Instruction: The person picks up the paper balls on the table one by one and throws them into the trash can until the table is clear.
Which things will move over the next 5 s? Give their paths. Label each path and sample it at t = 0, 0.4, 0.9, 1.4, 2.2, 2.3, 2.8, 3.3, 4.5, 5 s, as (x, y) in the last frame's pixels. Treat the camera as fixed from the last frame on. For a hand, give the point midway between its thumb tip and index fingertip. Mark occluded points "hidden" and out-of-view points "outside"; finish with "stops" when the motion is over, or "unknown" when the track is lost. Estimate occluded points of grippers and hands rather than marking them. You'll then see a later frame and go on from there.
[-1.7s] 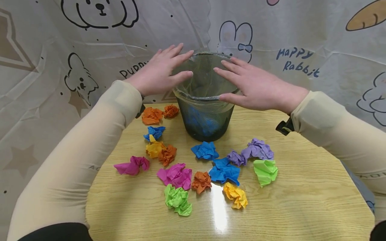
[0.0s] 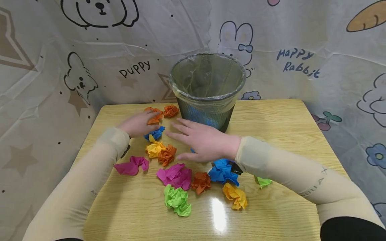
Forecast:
blue crumpled paper ball: (155, 134) (157, 132) (160, 131) (160, 130) (159, 133) (158, 133) (148, 125) (141, 106) (176, 68) (202, 78)
left hand: (158, 119) (159, 127) (160, 129) (158, 133) (158, 132) (157, 133) (147, 125) (141, 108) (176, 70) (200, 81)
right hand: (169, 145) (167, 152) (168, 155) unknown

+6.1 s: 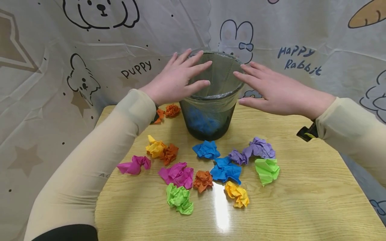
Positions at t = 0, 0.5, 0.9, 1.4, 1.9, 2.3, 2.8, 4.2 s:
green crumpled paper ball: (267, 171) (267, 171) (267, 171) (267, 171) (267, 171) (267, 169) (267, 171) (277, 137)
left hand: (206, 74) (235, 93) (256, 133) (242, 162) (238, 176) stops
right hand: (232, 89) (251, 98) (254, 122) (256, 151) (256, 169) (254, 172) (256, 174) (274, 145)

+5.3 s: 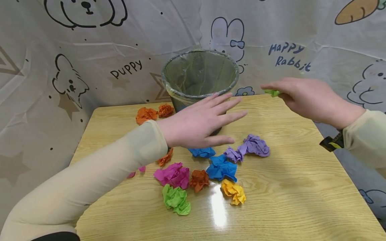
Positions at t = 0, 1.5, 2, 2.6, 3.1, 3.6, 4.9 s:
green crumpled paper ball: (273, 92) (218, 68) (209, 110) stops
left hand: (235, 126) (175, 76) unknown
right hand: (264, 92) (211, 67) (210, 68) (217, 66) (231, 69) (248, 84) (247, 144)

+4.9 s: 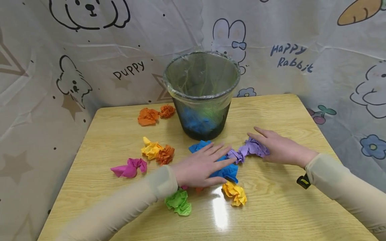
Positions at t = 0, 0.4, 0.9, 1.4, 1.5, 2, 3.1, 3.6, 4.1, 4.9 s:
purple crumpled paper ball: (255, 148) (254, 146) (252, 150) (251, 153) (251, 153) (257, 150) (263, 110) (265, 87) (245, 72) (219, 73)
right hand: (249, 145) (245, 143) (242, 147) (244, 151) (244, 151) (249, 148) (254, 112) (255, 90) (238, 75) (214, 72)

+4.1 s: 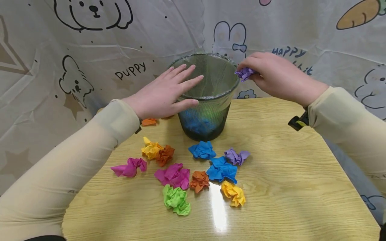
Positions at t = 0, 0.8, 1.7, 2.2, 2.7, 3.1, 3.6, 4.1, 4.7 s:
purple crumpled paper ball: (244, 74) (219, 74) (203, 118) stops
right hand: (238, 77) (214, 73) (210, 75) (203, 93) (185, 140) (181, 159) (178, 167) stops

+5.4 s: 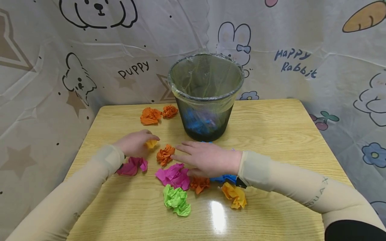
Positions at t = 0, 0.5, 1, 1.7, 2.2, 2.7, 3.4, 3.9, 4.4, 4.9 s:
yellow crumpled paper ball: (151, 143) (142, 126) (141, 105) (164, 78) (190, 72) (196, 75) (196, 112) (196, 112) (196, 112) hidden
left hand: (151, 145) (144, 127) (145, 108) (166, 82) (191, 75) (198, 76) (202, 75) unknown
right hand: (176, 164) (173, 157) (182, 130) (214, 100) unknown

